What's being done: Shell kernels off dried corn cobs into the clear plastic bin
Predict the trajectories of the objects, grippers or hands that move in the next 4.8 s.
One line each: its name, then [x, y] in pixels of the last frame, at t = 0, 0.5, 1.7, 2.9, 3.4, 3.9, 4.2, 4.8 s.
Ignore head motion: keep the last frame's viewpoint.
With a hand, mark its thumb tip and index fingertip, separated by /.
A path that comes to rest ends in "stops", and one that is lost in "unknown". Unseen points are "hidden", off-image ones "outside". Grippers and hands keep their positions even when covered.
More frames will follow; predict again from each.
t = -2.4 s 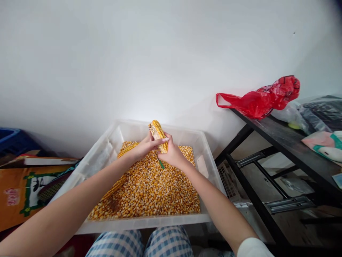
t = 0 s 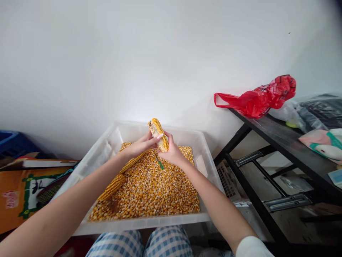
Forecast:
partly shelled corn cob: [159, 136] [156, 139] [160, 145] [161, 146] [160, 146] [159, 147] [159, 147] [164, 148]
left hand: [161, 137]/[163, 132] [167, 141]/[160, 132] [166, 152]/[165, 135] [164, 154]/[165, 136] [167, 153]/[166, 137] [166, 150]/[166, 136] [167, 151]/[167, 136] [166, 155]/[167, 137]
right hand: [158, 152]/[163, 132] [152, 155]/[160, 135] [169, 135]/[167, 131] [172, 133]/[166, 132] [173, 131]/[166, 133] [170, 134]/[168, 131] [169, 134]/[168, 132] [167, 134]/[170, 133]

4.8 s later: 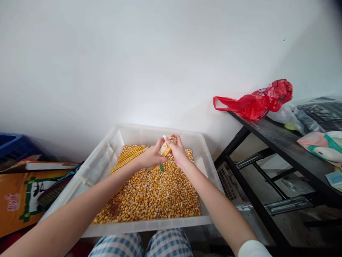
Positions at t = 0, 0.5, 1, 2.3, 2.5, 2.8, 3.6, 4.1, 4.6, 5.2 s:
partly shelled corn cob: [165, 150] [160, 150] [159, 151] [162, 155] [163, 154] [162, 155] [173, 152] [172, 144] [150, 141] [160, 152]
left hand: [167, 157]/[167, 139] [168, 153]/[169, 142] [168, 150]/[168, 142] [169, 152]/[169, 148] [170, 154]/[170, 147] [169, 152]/[169, 146] [170, 149]/[173, 145] [169, 151]/[172, 152] [147, 129]/[156, 135] [162, 139]/[169, 155]
right hand: [167, 137]/[170, 136] [164, 142]/[168, 136] [169, 137]/[168, 136] [169, 141]/[168, 141] [169, 143]/[168, 142] [169, 142]/[168, 142] [179, 136]/[176, 138] [185, 135]/[181, 136] [168, 138]/[164, 146] [162, 143]/[161, 140]

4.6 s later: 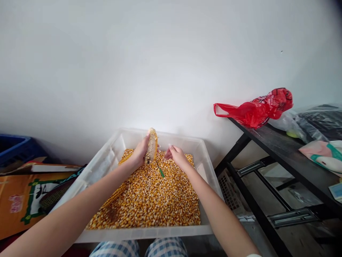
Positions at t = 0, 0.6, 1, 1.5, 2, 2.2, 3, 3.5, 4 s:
partly shelled corn cob: [152, 146] [160, 158] [160, 160] stops
left hand: [149, 135]/[158, 141] [163, 144]/[169, 161] [164, 146]/[168, 162] [165, 146]/[170, 161] [164, 148]/[168, 163] [164, 148]/[168, 163] [164, 148]/[169, 163] [163, 146]/[168, 161] [163, 145]/[169, 161]
right hand: [169, 143]/[165, 151] [163, 149]/[162, 146] [169, 143]/[161, 145] [169, 143]/[163, 144] [166, 149]/[164, 142] [166, 149]/[164, 142] [164, 150]/[164, 142] [166, 149]/[161, 145] [167, 145]/[163, 146]

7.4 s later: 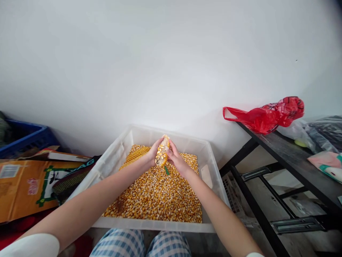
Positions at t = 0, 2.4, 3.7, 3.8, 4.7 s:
partly shelled corn cob: [162, 151] [170, 158] [168, 157] [170, 158] [167, 150]
left hand: [165, 139]/[170, 146] [176, 146]/[175, 155] [175, 142]/[180, 155] [174, 143]/[180, 155] [168, 138]/[175, 147]
right hand: [168, 149]/[169, 139] [176, 147]/[175, 146] [169, 154]/[174, 144] [169, 153]/[175, 144] [162, 156]/[170, 143]

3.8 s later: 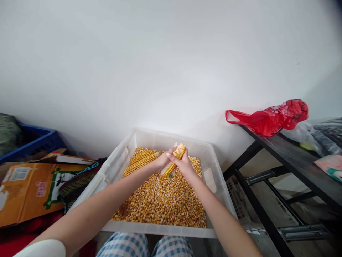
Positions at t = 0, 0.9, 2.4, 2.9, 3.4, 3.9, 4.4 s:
partly shelled corn cob: [173, 161] [170, 153] [165, 155] stops
left hand: [177, 145]/[183, 158] [171, 141]/[178, 150] [166, 135]/[171, 146] unknown
right hand: [172, 156]/[178, 147] [165, 159]/[173, 146] [164, 170]/[165, 152] [168, 168]/[166, 150] [163, 169]/[166, 149] [163, 171]/[168, 149] [162, 167]/[170, 148]

